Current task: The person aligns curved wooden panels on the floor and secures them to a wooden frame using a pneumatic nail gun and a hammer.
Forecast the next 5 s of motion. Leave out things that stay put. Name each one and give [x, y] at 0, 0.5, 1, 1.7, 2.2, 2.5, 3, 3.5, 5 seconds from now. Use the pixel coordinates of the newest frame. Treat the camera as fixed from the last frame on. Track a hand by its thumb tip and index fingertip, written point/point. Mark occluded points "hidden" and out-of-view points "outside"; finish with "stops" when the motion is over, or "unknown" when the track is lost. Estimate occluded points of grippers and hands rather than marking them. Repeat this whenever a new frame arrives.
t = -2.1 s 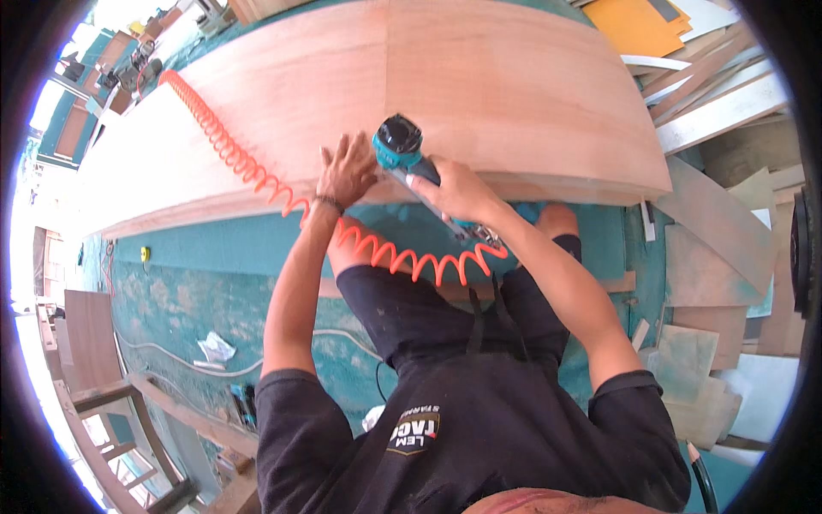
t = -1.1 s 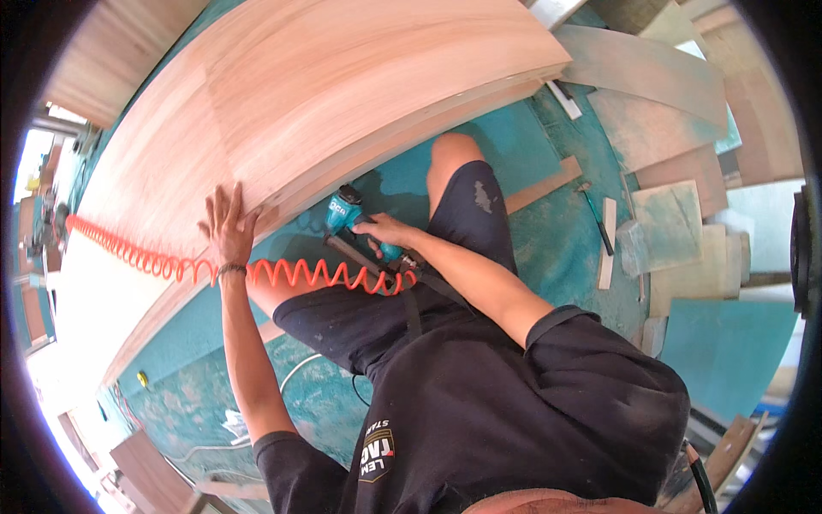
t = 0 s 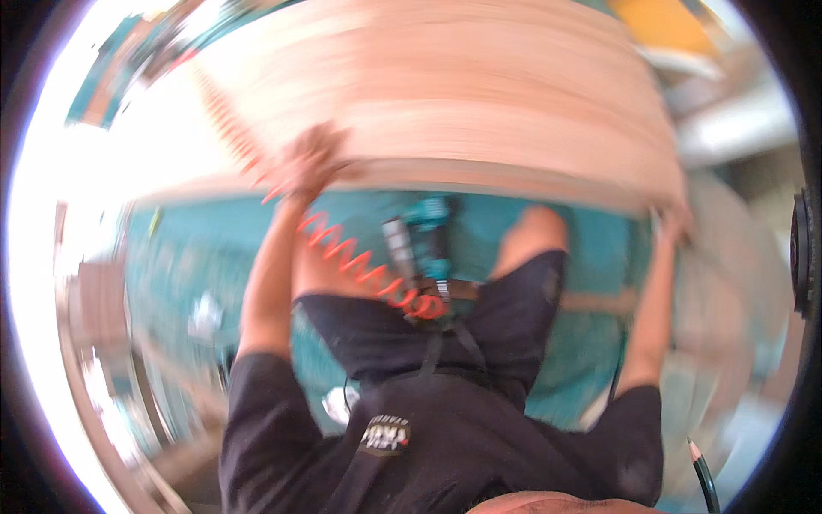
orange coiled air hose: [298, 216] [298, 216] [298, 216] [298, 216] [298, 216] [298, 216] [298, 216] [298, 216] [310, 245]
left hand: [330, 174]/[323, 141] [287, 172]/[284, 146] [276, 174]/[274, 148] [279, 172]/[273, 144] [284, 167]/[276, 140] [295, 178]/[267, 145] [349, 168]/[316, 129] [337, 172]/[310, 133] [359, 164]/[324, 140]
right hand: [638, 195]/[646, 190] [659, 182]/[660, 187] [660, 175]/[654, 179] [658, 176]/[654, 178] [664, 183]/[663, 184] [656, 178]/[655, 179] [659, 179]/[660, 186] [656, 177]/[660, 185] [427, 242]/[433, 228]

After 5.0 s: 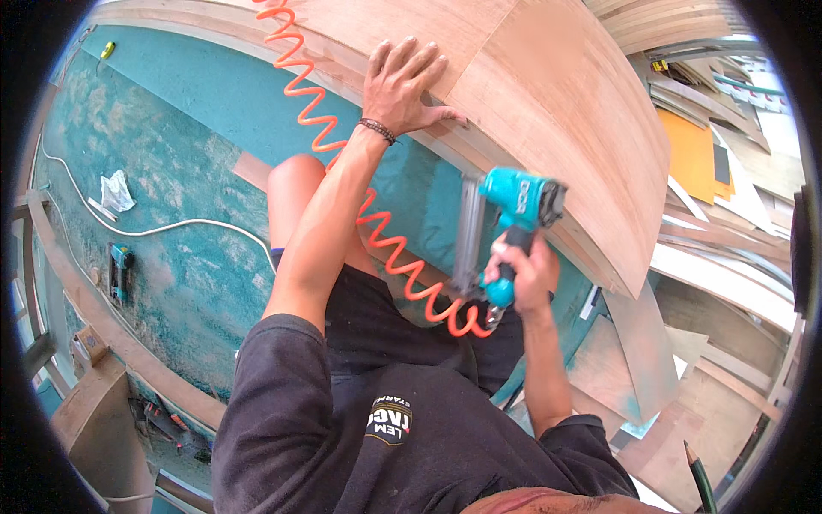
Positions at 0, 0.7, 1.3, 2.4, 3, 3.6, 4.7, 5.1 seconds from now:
teal pneumatic nail gun: [507, 231] [516, 121] [509, 113] [607, 203] [556, 270] [482, 259] stops
orange coiled air hose: [340, 161] [382, 184] [395, 180] [474, 220] [504, 263] [397, 181] [431, 172] [431, 172]
left hand: [461, 114]/[444, 63] [460, 113]/[448, 61] [457, 122]/[446, 60] [483, 147]/[487, 90] [507, 156]/[526, 121] [497, 147]/[514, 112] [499, 152]/[505, 110] [484, 154]/[499, 120]
right hand: [498, 245]/[504, 231] [513, 124]/[522, 137] [507, 121]/[512, 135] [598, 212]/[598, 218] [544, 266]/[544, 268] [488, 254]/[482, 251] [566, 219]/[583, 236] [610, 284]/[609, 283]

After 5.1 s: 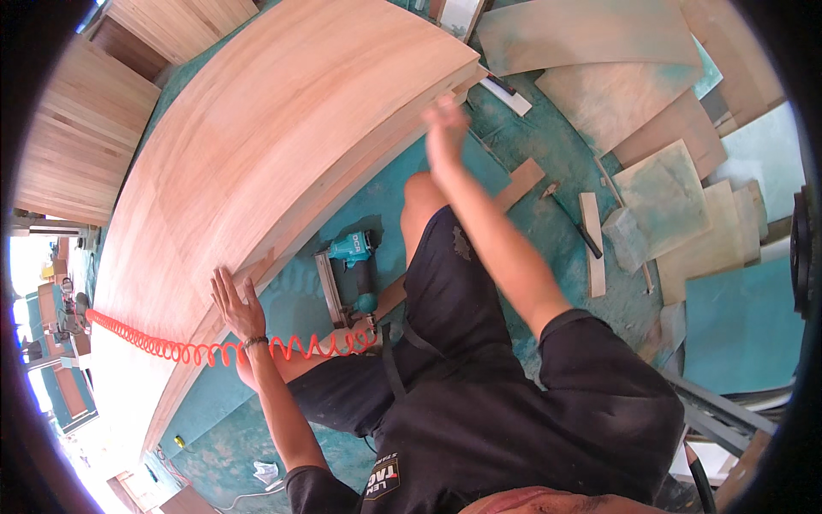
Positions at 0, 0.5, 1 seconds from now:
left hand: [246, 278]/[221, 266] [262, 302]/[256, 296] [246, 296]/[259, 295]
right hand: [423, 112]/[434, 105] [464, 48]/[495, 45] [477, 54]/[500, 51]

